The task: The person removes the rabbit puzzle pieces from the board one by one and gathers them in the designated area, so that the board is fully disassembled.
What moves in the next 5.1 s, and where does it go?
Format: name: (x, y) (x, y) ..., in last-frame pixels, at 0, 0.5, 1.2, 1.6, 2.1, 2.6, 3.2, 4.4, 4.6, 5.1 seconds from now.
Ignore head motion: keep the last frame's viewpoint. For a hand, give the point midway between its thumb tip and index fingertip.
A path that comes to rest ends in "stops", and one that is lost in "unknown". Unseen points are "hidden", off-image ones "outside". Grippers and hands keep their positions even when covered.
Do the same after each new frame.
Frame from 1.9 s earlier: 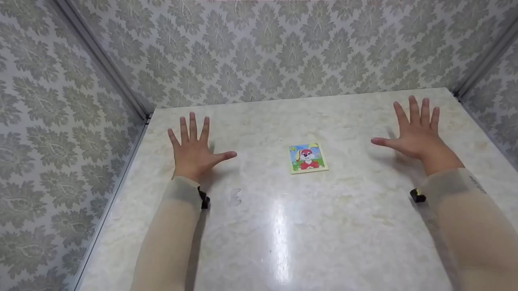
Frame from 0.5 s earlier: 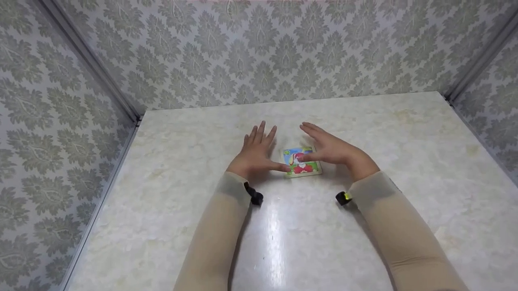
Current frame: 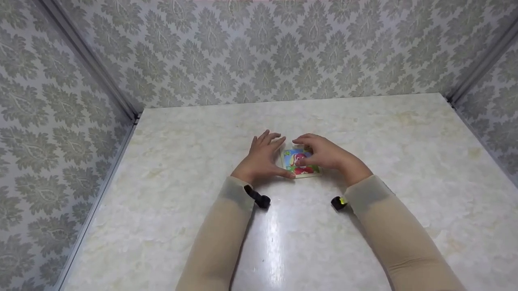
blue and green corner puzzle piece: (287, 153) (287, 153) (287, 153) (288, 153) (290, 152) (290, 152) (307, 140) (338, 135) stops
right hand: (289, 151) (287, 154) (288, 153) (287, 153) (288, 152) (288, 152) (304, 138) (335, 130) (333, 127) (311, 123)

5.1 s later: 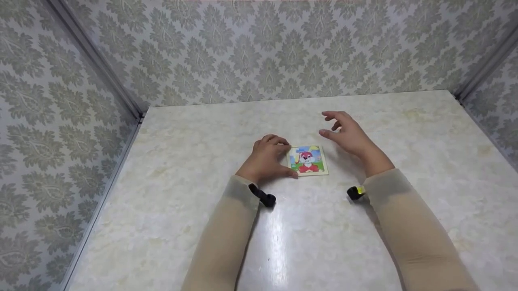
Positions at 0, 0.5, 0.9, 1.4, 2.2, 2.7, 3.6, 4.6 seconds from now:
blue and red edge puzzle piece: (304, 150) (304, 150) (304, 150) (305, 149) (306, 147) (322, 134) (360, 128) (361, 132)
right hand: (316, 121) (299, 146) (295, 151) (296, 148) (298, 145) (316, 132) (352, 126) (355, 128)

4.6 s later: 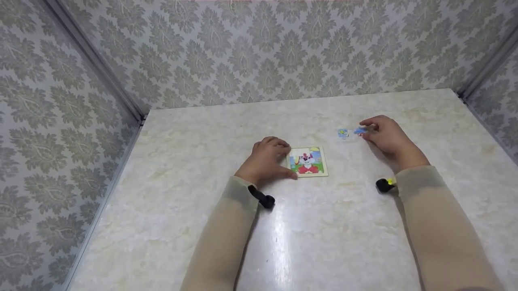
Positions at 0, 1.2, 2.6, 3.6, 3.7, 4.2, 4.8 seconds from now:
blue and yellow corner puzzle piece: (316, 151) (316, 151) (316, 151) (321, 147) (324, 146) (355, 131) (374, 130)
right hand: (355, 128) (312, 140) (308, 151) (316, 143) (320, 142) (350, 129) (370, 127)

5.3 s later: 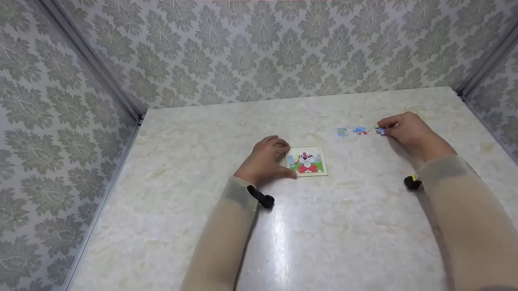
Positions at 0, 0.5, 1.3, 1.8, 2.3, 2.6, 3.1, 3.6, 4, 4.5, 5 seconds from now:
right hand: (375, 127) (376, 126) (335, 117) (305, 120) (293, 137) (289, 145) (291, 156) stops

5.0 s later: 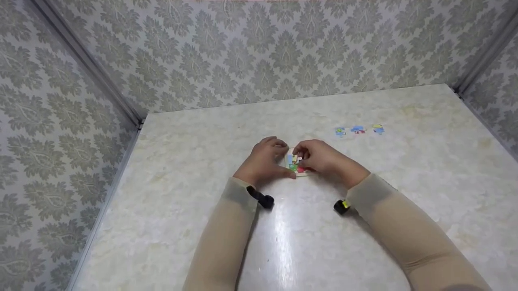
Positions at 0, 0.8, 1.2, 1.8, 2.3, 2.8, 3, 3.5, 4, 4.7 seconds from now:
puzzle piece with yellow stripe: (295, 159) (313, 147) (329, 141) (339, 145) (344, 147) stops
right hand: (291, 158) (310, 146) (325, 140) (336, 144) (340, 145) (338, 142) (331, 139) (307, 131) (297, 149) (297, 158)

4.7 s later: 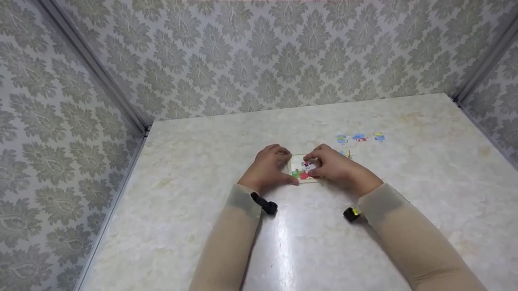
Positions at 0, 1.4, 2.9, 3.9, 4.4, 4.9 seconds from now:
rabbit face puzzle piece: (308, 164) (308, 163) (358, 146) (367, 151) (367, 152) hidden
right hand: (300, 165) (302, 161) (355, 149) (365, 151) (359, 145) (335, 141)

